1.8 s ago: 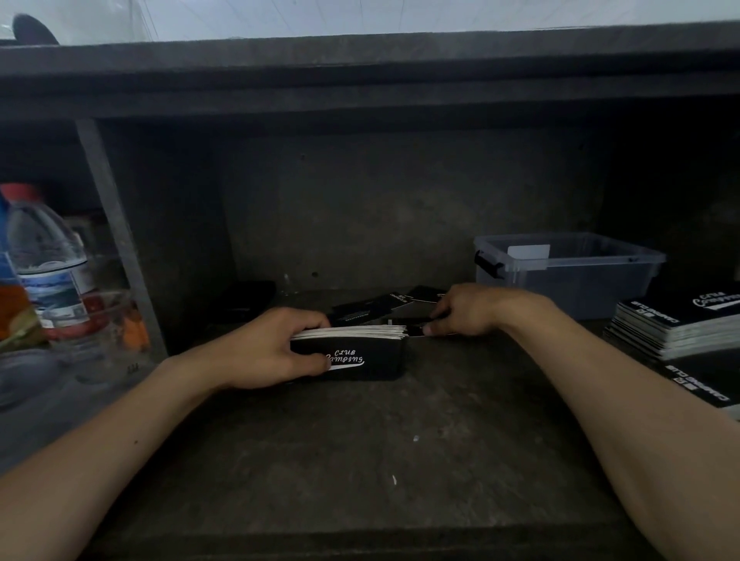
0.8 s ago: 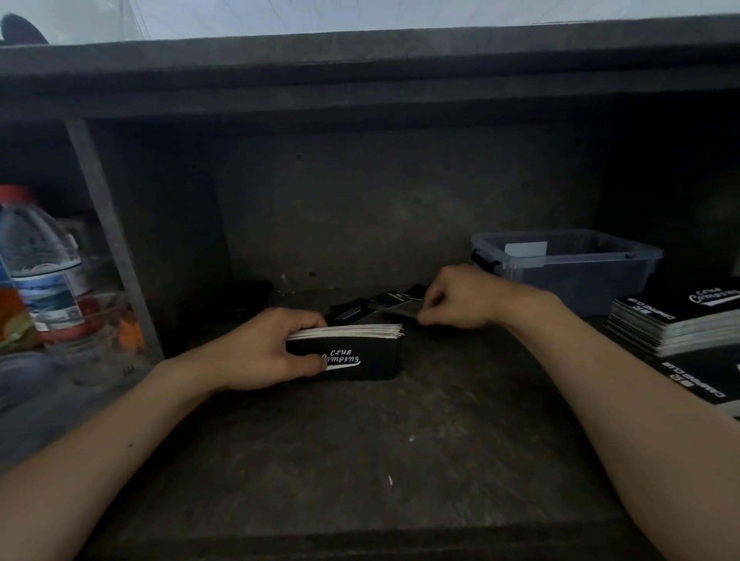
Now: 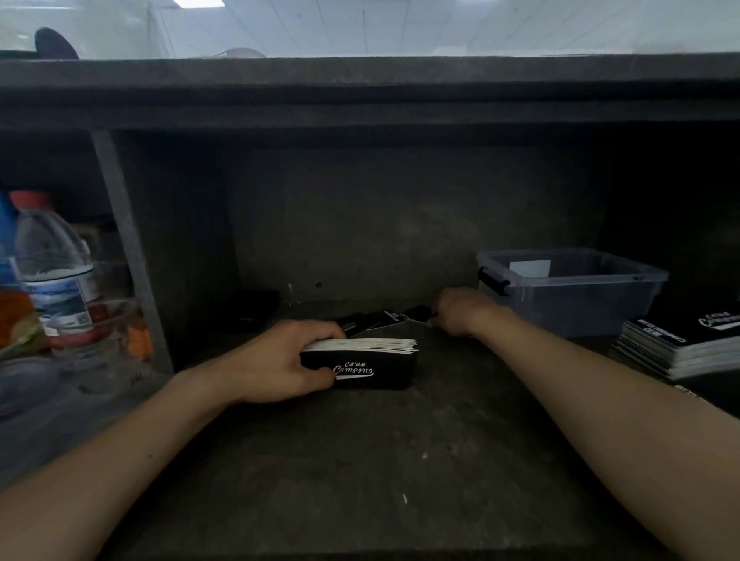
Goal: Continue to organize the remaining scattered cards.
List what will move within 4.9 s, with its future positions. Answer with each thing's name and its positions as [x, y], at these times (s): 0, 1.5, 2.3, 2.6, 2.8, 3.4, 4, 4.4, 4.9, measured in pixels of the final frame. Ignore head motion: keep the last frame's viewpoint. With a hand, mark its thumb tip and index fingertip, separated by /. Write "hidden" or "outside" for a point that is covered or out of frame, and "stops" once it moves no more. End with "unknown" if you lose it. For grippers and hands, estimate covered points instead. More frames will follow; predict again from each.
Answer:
stack of black cards: [360, 363] [360, 357] [360, 356] [355, 359] [341, 361] [347, 362] [360, 357] stops
few loose black cards: [416, 315] [383, 289] [393, 323] hidden hidden hidden hidden hidden hidden
loose black card: [368, 322] [368, 322] [368, 322] [368, 322] [368, 322] [428, 341] [428, 346] [445, 347] [430, 290]
left hand: [336, 372]/[349, 358] [337, 370]/[341, 264] [337, 365]/[361, 325] [335, 374]/[353, 357] [318, 376]/[329, 365] [321, 378]/[328, 368] [339, 372]/[357, 299] [336, 368]/[358, 321] [332, 370]/[342, 341]
right hand: [428, 321]/[441, 316] [410, 290]/[410, 270] [434, 366]/[409, 342] [420, 362]/[386, 356] [396, 312]/[375, 306] [426, 348]/[420, 330] [412, 321]/[394, 325] [426, 328]/[421, 329] [442, 288]/[430, 279]

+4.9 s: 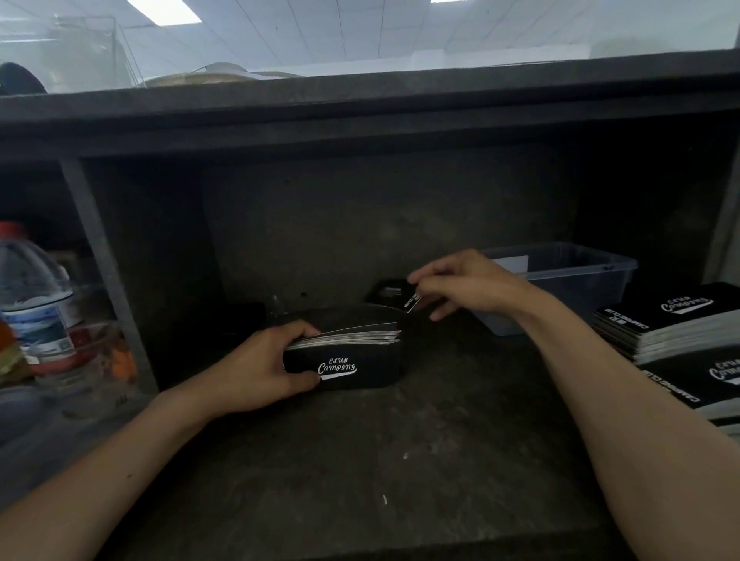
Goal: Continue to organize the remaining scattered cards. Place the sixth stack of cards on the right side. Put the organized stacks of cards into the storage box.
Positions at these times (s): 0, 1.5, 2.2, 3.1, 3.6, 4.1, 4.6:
stack of black cards: [342, 360] [347, 358] [498, 312] outside stops
clear plastic storage box: [555, 286] [555, 286] [555, 286] [555, 286] [518, 290] [411, 351] [447, 363]
left hand: [316, 378]/[323, 349] [317, 363]/[328, 335] [425, 315]/[424, 305] [604, 304]/[575, 294] [509, 279]/[495, 280] [358, 335]/[337, 353] [424, 319]/[399, 309]
right hand: [418, 290]/[406, 282] [373, 344]/[364, 338] [531, 283]/[533, 255] outside [580, 277]/[582, 272] [503, 338]/[502, 326] [601, 332]/[576, 307]

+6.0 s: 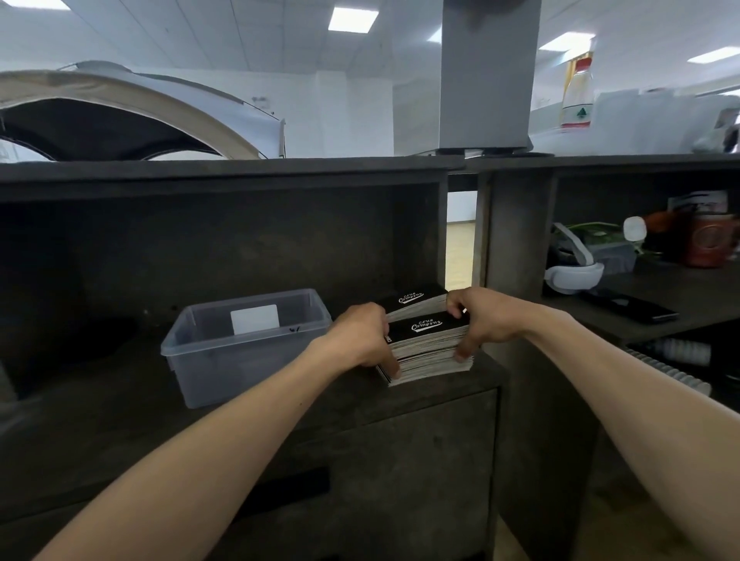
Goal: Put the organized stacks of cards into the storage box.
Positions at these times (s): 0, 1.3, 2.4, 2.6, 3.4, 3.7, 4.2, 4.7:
stack of black cards: [425, 334] [315, 278] [251, 341] [252, 341] [242, 343] stops
left hand: [401, 374]/[388, 337] [283, 311]/[270, 277] [223, 348]/[222, 337] [224, 361]/[223, 338] [225, 330]/[219, 337] [262, 310]/[261, 304] [409, 380]/[391, 358] [405, 407]/[385, 378]
right hand: [457, 358]/[458, 319] [352, 304]/[355, 262] [284, 335]/[283, 319] [282, 336]/[283, 322] [275, 332]/[272, 324] [294, 290]/[300, 285] [454, 367]/[454, 346] [456, 403]/[449, 360]

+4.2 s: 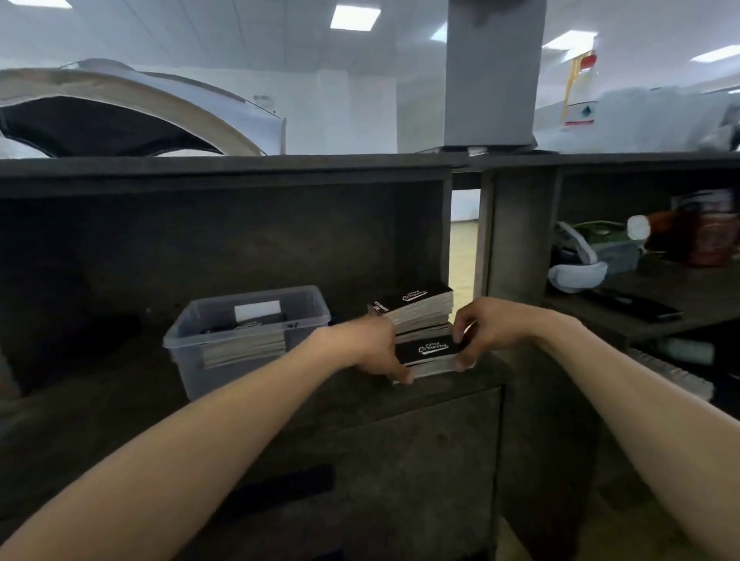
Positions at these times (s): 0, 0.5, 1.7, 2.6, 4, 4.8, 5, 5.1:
stack of black cards: [430, 356] [427, 373] [241, 312] [226, 309] stops
stack of black cards: [414, 307] [414, 307] [414, 307] [409, 301] [378, 268] [241, 330] [242, 344] [238, 358]
left hand: [412, 378]/[395, 356] [408, 405]/[389, 376] [220, 334]/[217, 314] [398, 311]/[379, 282] [355, 294]/[362, 270] [213, 346]/[229, 324] [213, 356]/[231, 327] [215, 354]/[232, 326]
right hand: [458, 365]/[458, 344] [460, 401]/[453, 358] [272, 326]/[279, 303] [426, 316]/[410, 281] [408, 293]/[394, 266] [260, 317]/[273, 314] [273, 337]/[288, 340] [270, 344]/[287, 347]

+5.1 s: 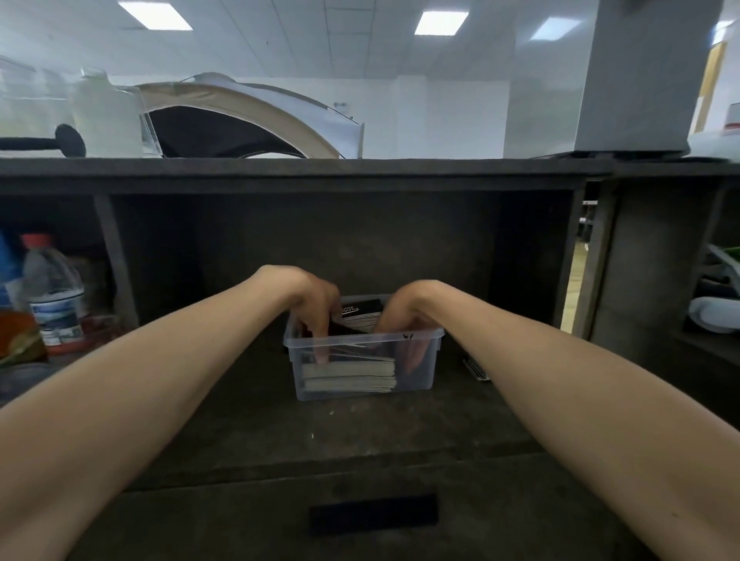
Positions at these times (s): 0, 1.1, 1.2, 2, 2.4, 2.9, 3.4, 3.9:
stack of black cards: [476, 368] [476, 368] [543, 359] [536, 339] [388, 289] [357, 338] [350, 340] [352, 342]
left hand: [325, 358]/[335, 330] [485, 321]/[474, 317] [512, 354]/[489, 340] [499, 356]/[497, 327] [354, 310]/[350, 284] [318, 343]/[319, 335] [348, 310]/[356, 302] [352, 308]/[350, 296]
right hand: [377, 355]/[390, 358] [518, 338]/[513, 326] [539, 365]/[528, 344] [554, 363]/[553, 329] [412, 308]/[407, 277] [378, 323]/[379, 317] [364, 315]/[359, 317] [370, 295]/[372, 295]

